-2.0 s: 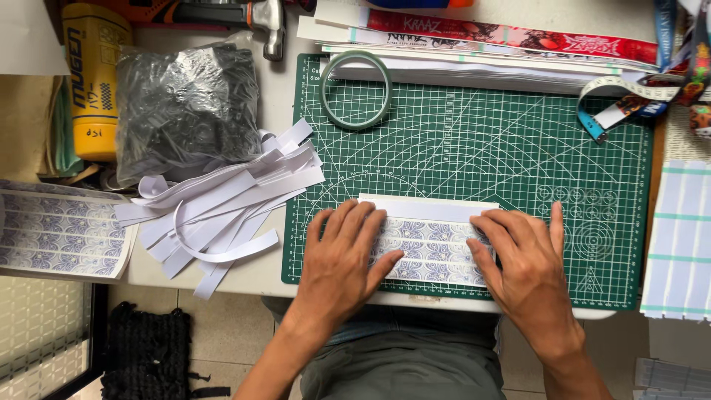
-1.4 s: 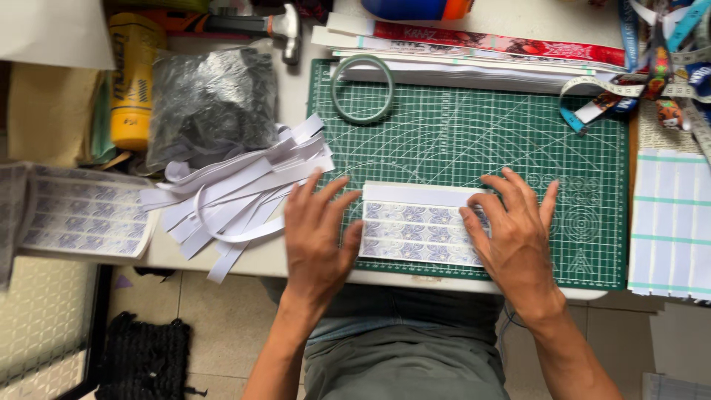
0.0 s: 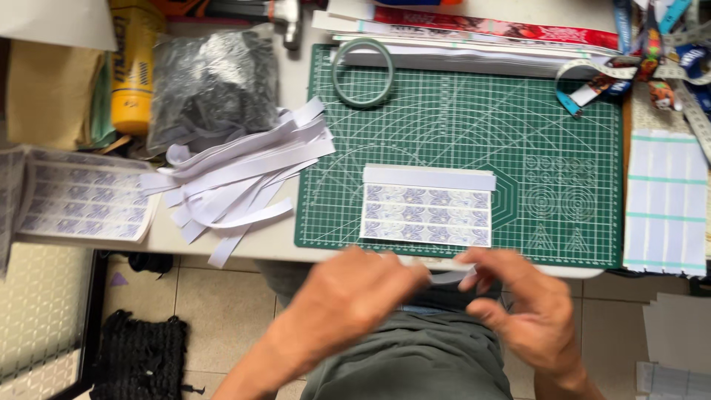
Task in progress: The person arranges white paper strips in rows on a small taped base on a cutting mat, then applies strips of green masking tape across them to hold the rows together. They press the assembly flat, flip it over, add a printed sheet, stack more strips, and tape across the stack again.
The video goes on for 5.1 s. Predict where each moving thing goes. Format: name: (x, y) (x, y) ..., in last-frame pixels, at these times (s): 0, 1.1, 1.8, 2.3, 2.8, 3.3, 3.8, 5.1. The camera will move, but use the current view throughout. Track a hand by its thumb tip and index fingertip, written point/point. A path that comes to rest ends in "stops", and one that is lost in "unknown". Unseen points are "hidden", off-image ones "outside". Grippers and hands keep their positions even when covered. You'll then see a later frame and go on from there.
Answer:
white strip: (447, 276) (427, 200) stops
left hand: (403, 286)/(411, 274) (359, 201)/(356, 190) (364, 209)/(358, 198) (363, 210)/(354, 198) (362, 211)/(354, 200) (364, 211)/(356, 200) (362, 211)/(354, 204) (366, 209)/(361, 203)
right hand: (471, 299)/(474, 260) (494, 217)/(498, 207) (494, 224)/(516, 206) (492, 224)/(519, 205) (491, 226)/(517, 204) (494, 224)/(522, 202) (492, 225)/(518, 203) (492, 220)/(494, 212)

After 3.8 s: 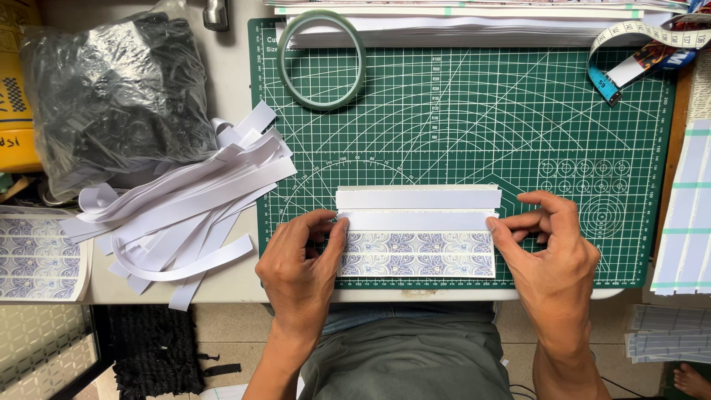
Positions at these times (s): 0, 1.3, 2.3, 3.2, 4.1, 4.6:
white strip: hidden hidden hidden hidden (425, 300) (431, 265)
left hand: (343, 222)/(332, 215) (347, 219)/(340, 214) (334, 203)/(330, 201) (228, 176)/(211, 158) (376, 324)/(381, 308) (335, 250)/(349, 250)
right hand: (493, 220)/(525, 197) (493, 217)/(496, 209) (507, 202)/(499, 192) (520, 195)/(524, 174) (478, 288)/(466, 274) (500, 267)/(500, 248)

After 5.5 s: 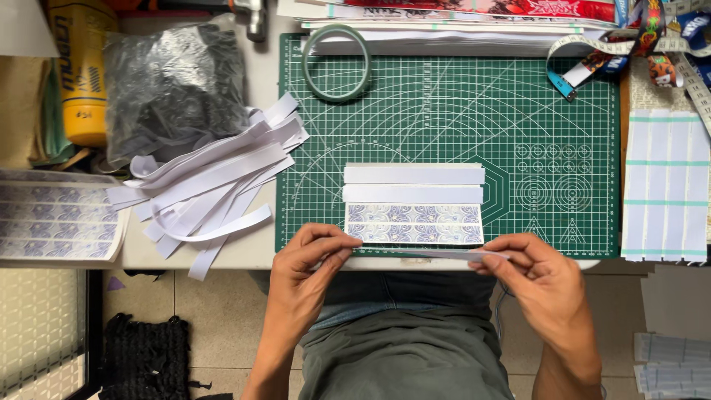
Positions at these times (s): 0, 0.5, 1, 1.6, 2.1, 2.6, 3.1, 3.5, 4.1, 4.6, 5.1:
white strip: (422, 253) (416, 215) stops
left hand: (348, 252)/(358, 239) (349, 222)/(348, 204) (349, 227)/(342, 211) (350, 233)/(341, 219) (349, 231)/(339, 217) (353, 230)/(342, 214) (347, 231)/(337, 215) (348, 233)/(337, 218) (351, 230)/(342, 213) (354, 223)/(338, 200) (340, 207)/(333, 192)
right hand: (492, 259)/(487, 242) (484, 222)/(486, 204) (483, 234)/(504, 216) (484, 236)/(515, 220) (484, 237)/(517, 222) (490, 233)/(525, 221) (484, 235)/(517, 219) (481, 237)/(511, 219) (485, 236)/(504, 226) (484, 228)/(497, 219) (530, 202)/(537, 200)

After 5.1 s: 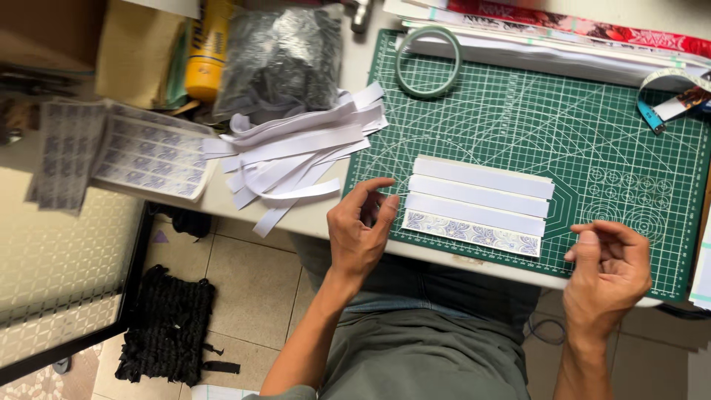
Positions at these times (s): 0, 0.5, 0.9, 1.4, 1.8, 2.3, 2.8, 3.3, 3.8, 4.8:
white strip: (287, 194) (384, 261) (465, 317) (463, 256) (468, 238) (467, 239) (468, 240) (470, 242) stops
left hand: (396, 197)/(390, 183) (301, 183)/(299, 177) (447, 325)/(447, 315) (399, 242)/(405, 239) (399, 222)/(403, 215) (398, 229)/(400, 219) (400, 233)/(392, 211) (402, 234)/(392, 222) (396, 234)/(386, 226) (401, 234)/(391, 232)
right hand: (586, 233)/(594, 232) (600, 230)/(603, 226) (467, 327)/(470, 302) (533, 280)/(524, 263) (537, 261)/(544, 251) (532, 264)/(545, 256) (533, 265)/(559, 256) (537, 267)/(575, 258) (532, 266)/(571, 255) (538, 268)/(579, 258)

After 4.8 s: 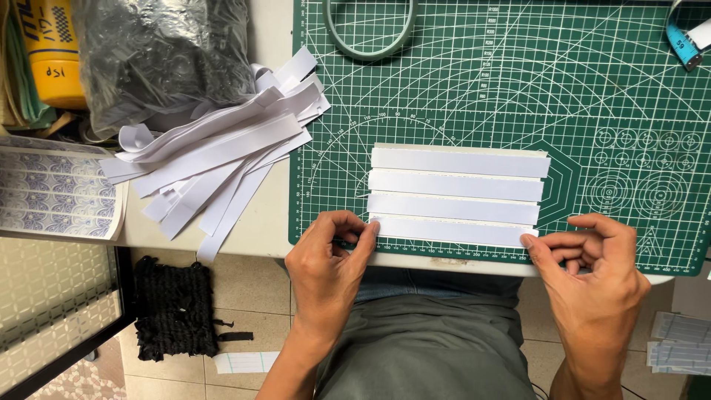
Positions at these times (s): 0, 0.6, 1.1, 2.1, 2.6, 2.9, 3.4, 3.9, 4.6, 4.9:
blue patterned paper sheet: (455, 196) (455, 196) (455, 196) (446, 179) (448, 178) (449, 179) (447, 179) (447, 167) (448, 147) (448, 147)
white strip: (460, 162) (460, 162) (460, 162) (460, 162) (453, 158) (454, 156) (452, 155) (454, 139) (452, 115) (453, 115)
white strip: (455, 186) (455, 186) (455, 186) (455, 186) (451, 181) (452, 179) (449, 178) (450, 162) (450, 139) (450, 139)
white strip: (453, 208) (453, 208) (453, 208) (453, 208) (449, 202) (449, 202) (447, 200) (446, 186) (447, 162) (447, 163)
white strip: (451, 231) (442, 231) (444, 226) (441, 214) (445, 215) (445, 214) (444, 215) (443, 203) (444, 182) (444, 183)
left hand: (374, 225)/(362, 225) (369, 230)/(363, 221) (371, 235)/(387, 223) (376, 123)/(375, 114) (380, 127)/(377, 117) (382, 129)/(377, 119) (381, 126)/(373, 120) (383, 109)/(376, 103) (384, 83)/(377, 81) (386, 83)/(379, 76)
right hand: (531, 235)/(578, 220) (521, 240)/(550, 226) (517, 241)/(518, 228) (538, 132)/(535, 119) (534, 135)/(536, 130) (531, 136)/(536, 131) (531, 136)/(539, 134) (530, 117)/(535, 118) (526, 89)/(532, 92) (525, 87)/(531, 90)

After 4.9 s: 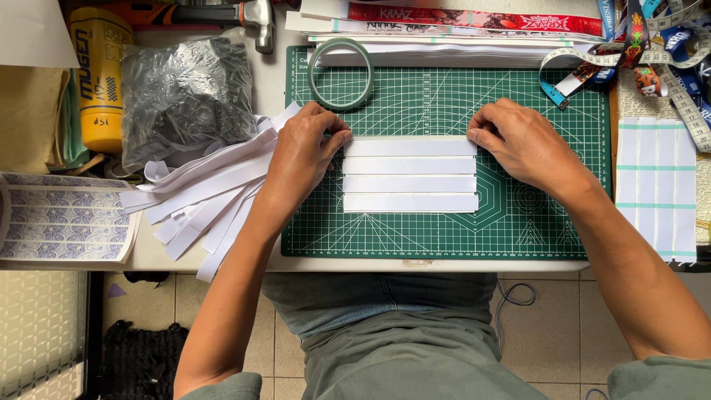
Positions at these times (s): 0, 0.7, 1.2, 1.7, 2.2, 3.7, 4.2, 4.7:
green tape roll: (340, 74) (340, 74) (340, 74) (340, 74) (340, 74) (340, 74) (340, 74) (377, 111)
left hand: (358, 130)/(352, 126) (331, 136)/(334, 118) (408, 260)/(370, 191) (415, 294)/(381, 202) (415, 291)/(382, 202) (385, 254)/(361, 194) (373, 100)/(360, 73) (386, 141)/(387, 114)
right hand: (464, 131)/(471, 134) (481, 137)/(484, 126) (477, 208)/(484, 184) (464, 218)/(463, 199) (466, 219)/(463, 200) (470, 197)/(478, 172) (485, 181)/(490, 159) (487, 162)/(485, 140)

